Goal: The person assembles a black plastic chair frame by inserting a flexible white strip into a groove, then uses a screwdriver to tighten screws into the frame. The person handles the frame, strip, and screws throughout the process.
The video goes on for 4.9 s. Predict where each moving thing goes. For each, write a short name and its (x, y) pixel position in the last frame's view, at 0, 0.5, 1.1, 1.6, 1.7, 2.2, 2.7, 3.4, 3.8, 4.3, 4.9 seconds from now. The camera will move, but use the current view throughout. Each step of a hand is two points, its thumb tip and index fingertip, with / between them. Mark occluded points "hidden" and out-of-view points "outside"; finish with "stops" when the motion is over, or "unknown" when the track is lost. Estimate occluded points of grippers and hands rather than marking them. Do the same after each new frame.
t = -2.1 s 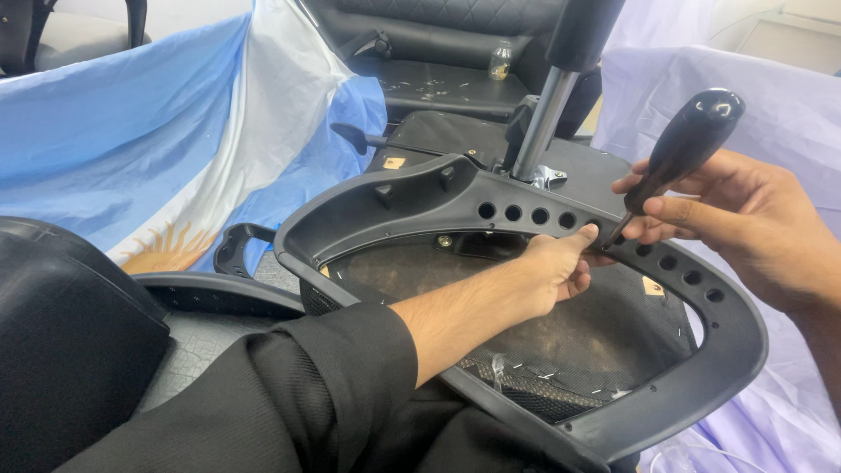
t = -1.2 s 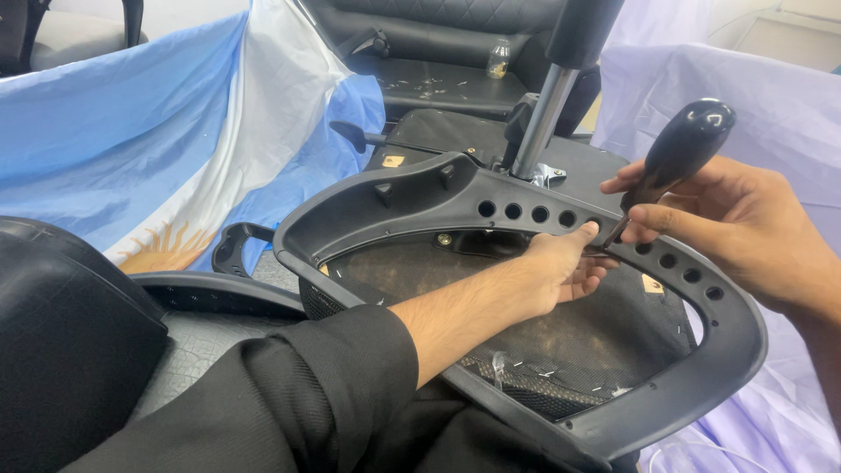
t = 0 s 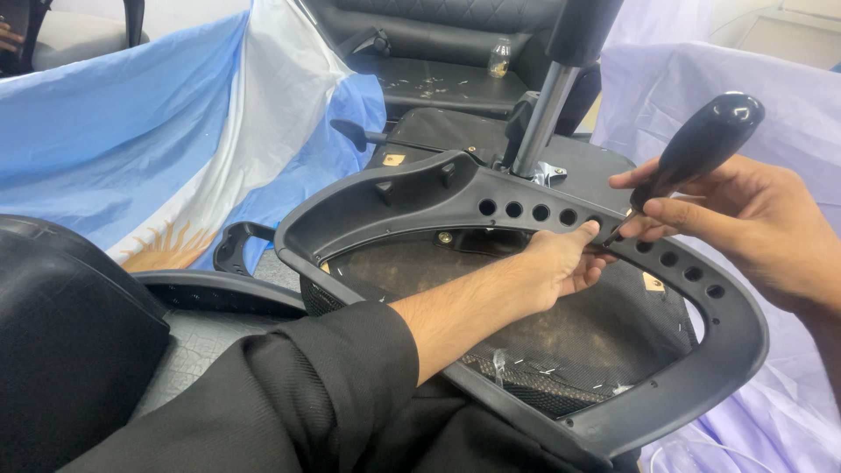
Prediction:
black-handled screwdriver: (686, 159) (694, 154) (706, 150) (708, 150) (700, 154) (693, 154) (707, 147) (674, 156) (702, 154) (717, 154) (710, 157)
right hand: (662, 207)/(640, 184) (652, 206)/(650, 184) (663, 204)/(669, 176) (682, 207)/(660, 179) (675, 207)/(654, 176) (658, 212)/(647, 179) (684, 199)/(654, 170) (645, 213)/(643, 191) (675, 208)/(656, 187) (662, 203)/(661, 184) (676, 209)/(653, 184)

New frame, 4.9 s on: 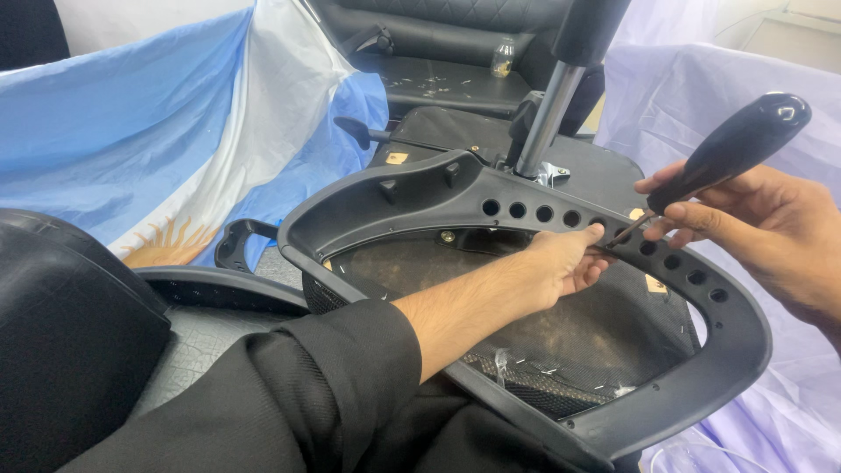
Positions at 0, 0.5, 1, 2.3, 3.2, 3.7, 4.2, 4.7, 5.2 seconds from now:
black-handled screwdriver: (715, 158) (726, 155) (711, 161) (567, 263) (570, 277) (567, 287) (563, 289) (555, 290) (555, 290)
small metal screw: hidden hidden hidden hidden hidden (533, 265) (532, 240) (507, 191) (552, 216)
left hand: (599, 230)/(609, 254) (601, 231)/(609, 255) (599, 232)/(610, 254) (522, 282)/(516, 283) (532, 258)/(526, 257) (529, 262)/(528, 261) (526, 243)/(522, 240) (503, 188)/(507, 196) (550, 215)/(544, 214)
right hand: (680, 210)/(657, 184) (677, 214)/(668, 188) (663, 215)/(659, 192) (577, 287)/(582, 259) (579, 299)/(578, 269) (568, 302)/(570, 269) (564, 307)/(568, 271) (578, 265)/(579, 246) (565, 215)/(554, 223)

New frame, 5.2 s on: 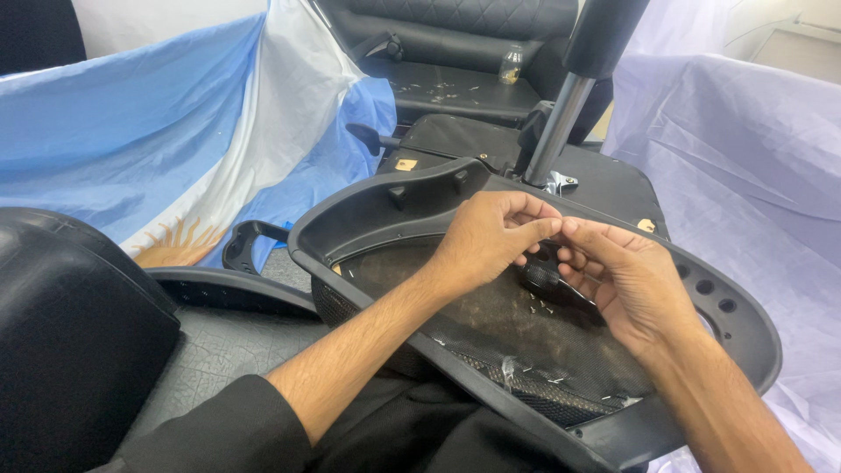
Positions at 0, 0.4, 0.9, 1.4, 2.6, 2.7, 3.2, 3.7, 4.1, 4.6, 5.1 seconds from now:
small metal screw: (561, 225) (575, 235) (537, 219) (504, 233) (503, 228) (501, 230) (504, 231) (504, 232) (501, 237) (497, 243) (492, 249)
left hand: (559, 224)/(554, 222) (567, 235)/(557, 232) (491, 217)/(493, 233) (485, 228)/(504, 235) (486, 229)/(506, 236) (487, 229)/(505, 237) (490, 228)/(509, 234) (489, 228)/(506, 236) (496, 227)/(507, 235) (493, 224)/(506, 236) (485, 226)/(500, 232)
right hand: (574, 224)/(563, 231) (582, 236)/(569, 246) (544, 221)/(542, 223) (512, 233)/(515, 227) (514, 220)/(521, 224) (511, 222)/(517, 225) (510, 226)/(519, 234) (513, 226)/(517, 225) (531, 225)/(528, 228) (540, 244)/(538, 243) (500, 254)/(501, 244)

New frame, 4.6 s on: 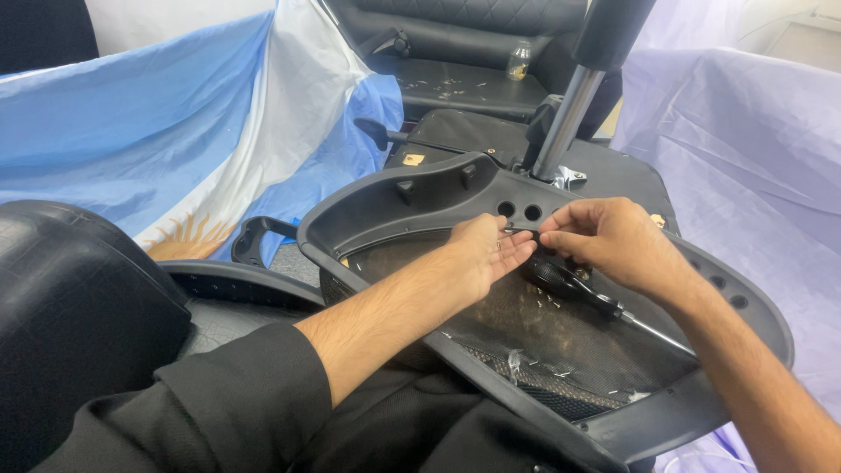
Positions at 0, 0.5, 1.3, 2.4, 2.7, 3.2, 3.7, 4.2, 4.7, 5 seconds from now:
right hand: (548, 238)/(546, 237) (508, 248)/(508, 238) (515, 224)/(519, 220) (517, 227)/(523, 222) (515, 230)/(520, 223) (517, 229)/(517, 223) (524, 225)/(519, 218) (548, 227)/(541, 215) (583, 311)/(588, 281) (584, 304)/(596, 289)

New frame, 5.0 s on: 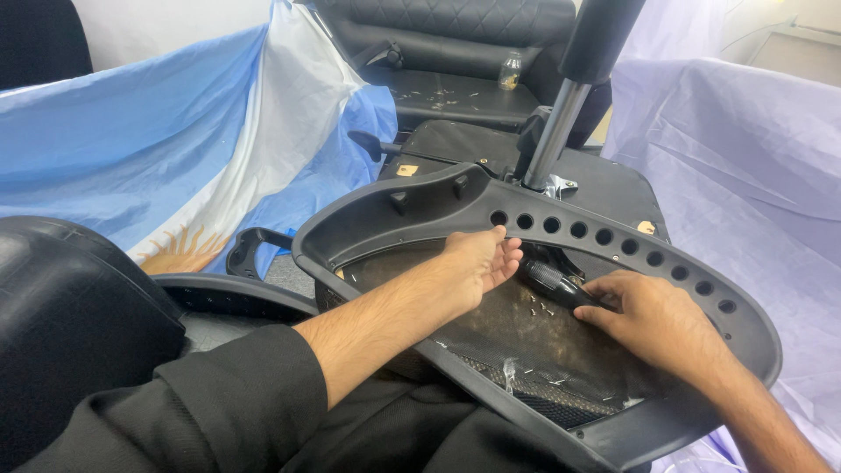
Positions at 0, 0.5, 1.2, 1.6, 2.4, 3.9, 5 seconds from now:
black-handled screwdriver: (572, 296) (581, 278) (588, 230) (640, 180) (596, 148) (538, 140) (556, 138)
right hand: (577, 311)/(589, 296) (590, 301)/(601, 282) (588, 235)/(580, 237) (617, 201)/(614, 187) (567, 165)/(579, 138) (515, 177)/(519, 152) (543, 175)/(527, 157)

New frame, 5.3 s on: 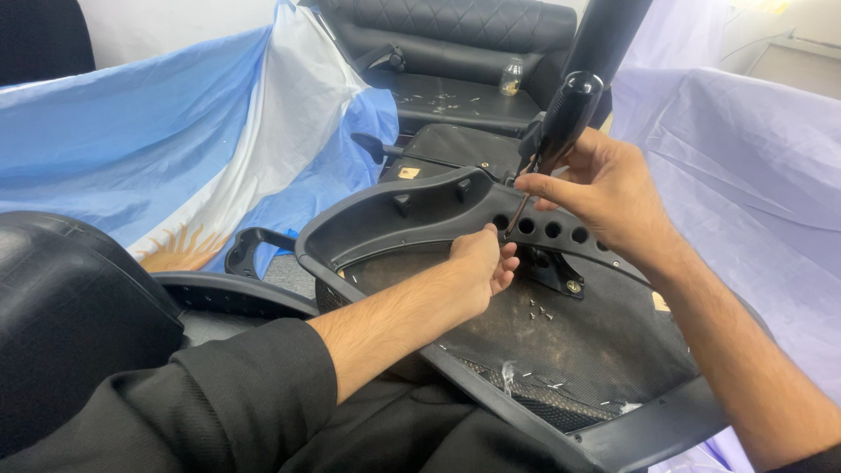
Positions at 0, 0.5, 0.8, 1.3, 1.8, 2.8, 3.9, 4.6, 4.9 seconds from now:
black-handled screwdriver: (552, 145) (559, 147) (550, 148) (580, 145) (582, 144) (536, 136) (548, 144) (527, 150) (543, 147)
left hand: (488, 229)/(505, 244) (488, 227)/(506, 246) (489, 227)/(503, 242) (501, 235)/(513, 257) (492, 249)/(502, 183) (498, 253)/(490, 191) (497, 258)/(492, 198) (494, 258)/(486, 205) (495, 261)/(488, 203)
right hand: (524, 183)/(530, 159) (550, 179)/(533, 160) (524, 188)/(527, 165) (551, 177)/(540, 165) (556, 179)/(541, 166) (531, 173)/(517, 156) (525, 187)/(532, 167) (520, 193)/(512, 178) (510, 187)/(529, 167)

